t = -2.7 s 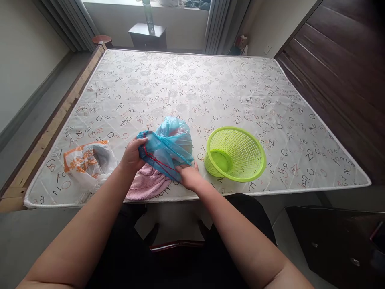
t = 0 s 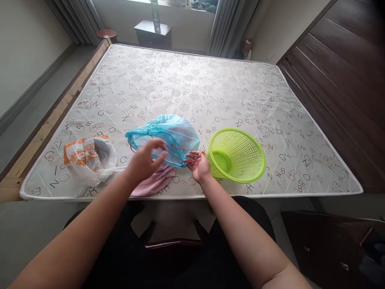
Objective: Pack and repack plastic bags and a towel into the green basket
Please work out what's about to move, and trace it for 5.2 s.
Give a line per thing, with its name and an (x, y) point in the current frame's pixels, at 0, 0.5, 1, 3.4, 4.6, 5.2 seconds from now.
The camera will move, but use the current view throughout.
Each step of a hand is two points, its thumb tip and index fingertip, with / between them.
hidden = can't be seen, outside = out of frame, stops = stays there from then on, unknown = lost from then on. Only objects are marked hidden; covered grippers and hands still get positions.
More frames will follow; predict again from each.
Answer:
blue drawstring plastic bag: (168, 137) (173, 137) (175, 146) (173, 156) stops
left hand: (162, 155)/(163, 146) (168, 156)/(172, 158) (172, 169)/(173, 169) (169, 165)/(174, 155) (172, 155)/(170, 155) (165, 157)/(172, 151)
right hand: (201, 151)/(193, 153) (203, 149)/(193, 152) (192, 154)/(181, 156) (186, 159)/(181, 160) (189, 154)/(185, 152) (184, 153)/(182, 156)

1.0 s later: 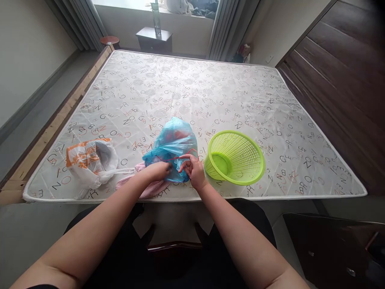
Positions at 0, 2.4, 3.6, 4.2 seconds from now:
blue drawstring plastic bag: (174, 148) (173, 158) stops
left hand: (172, 170)/(172, 170) (169, 167)/(174, 157) (171, 157)/(169, 157) (165, 159)/(172, 153)
right hand: (191, 156)/(180, 157) (185, 161)/(181, 161) (188, 156)/(184, 154) (183, 155)/(181, 158)

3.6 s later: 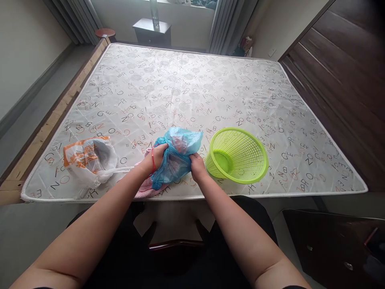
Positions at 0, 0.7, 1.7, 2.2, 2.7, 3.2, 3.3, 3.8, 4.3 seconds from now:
blue drawstring plastic bag: (175, 156) (173, 157) (189, 145) (178, 149) (178, 148) (178, 147) stops
stuffed orange and white plastic bag: hidden hidden hidden (121, 124) (121, 127) (129, 137) (124, 138) stops
pink towel: (146, 188) (146, 188) (146, 188) (146, 188) (146, 188) (146, 188) (146, 188) (153, 180) (156, 179)
right hand: (189, 155)/(185, 152) (184, 154)/(182, 156) (202, 151)/(200, 149) (199, 152)/(198, 152) unknown

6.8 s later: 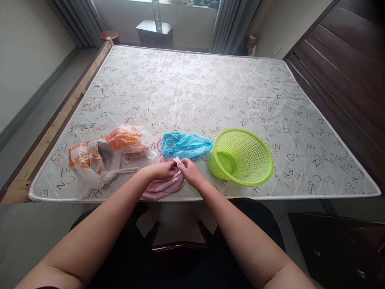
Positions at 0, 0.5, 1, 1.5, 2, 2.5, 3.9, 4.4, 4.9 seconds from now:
white plastic bag with orange print: (94, 163) (94, 163) (94, 163) (94, 163) (94, 163) (94, 163) (94, 163) (95, 165) (106, 163)
pink towel: (163, 185) (163, 185) (163, 185) (163, 185) (164, 185) (168, 189) (160, 196) (153, 196) (153, 196)
green plastic basket: (242, 157) (242, 157) (242, 157) (242, 157) (242, 157) (242, 157) hidden (217, 183) (216, 186)
left hand: (175, 174)/(177, 168) (175, 174)/(176, 170) (175, 175)/(175, 171) (175, 175)/(175, 172) (169, 182)/(175, 168) (172, 178)/(176, 174) (145, 182)/(149, 179) (118, 175)/(115, 167) (99, 173)/(100, 171)
right hand: (178, 164)/(179, 166) (176, 164)/(178, 168) (176, 165)/(178, 169) (176, 166)/(177, 169) (176, 166)/(176, 168) (172, 175)/(169, 165) unknown

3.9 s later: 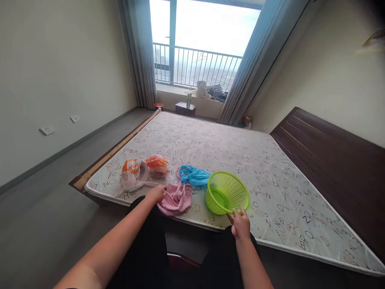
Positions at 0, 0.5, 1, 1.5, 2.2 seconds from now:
white plastic bag with orange print: (134, 174) (134, 174) (143, 174) (169, 226) (170, 228)
left hand: (165, 191)/(167, 191) (148, 183)/(147, 178) (143, 177)/(142, 176) (171, 215)/(172, 209) (152, 212)/(157, 215)

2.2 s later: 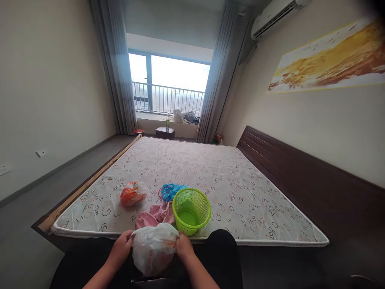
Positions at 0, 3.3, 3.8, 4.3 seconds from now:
white plastic bag with orange print: (155, 249) (144, 265) (140, 268) (136, 272)
left hand: (136, 233)/(140, 236) (147, 239)/(146, 244) (150, 201)/(146, 195) unknown
right hand: (176, 238)/(173, 232) (153, 258)/(152, 260) unknown

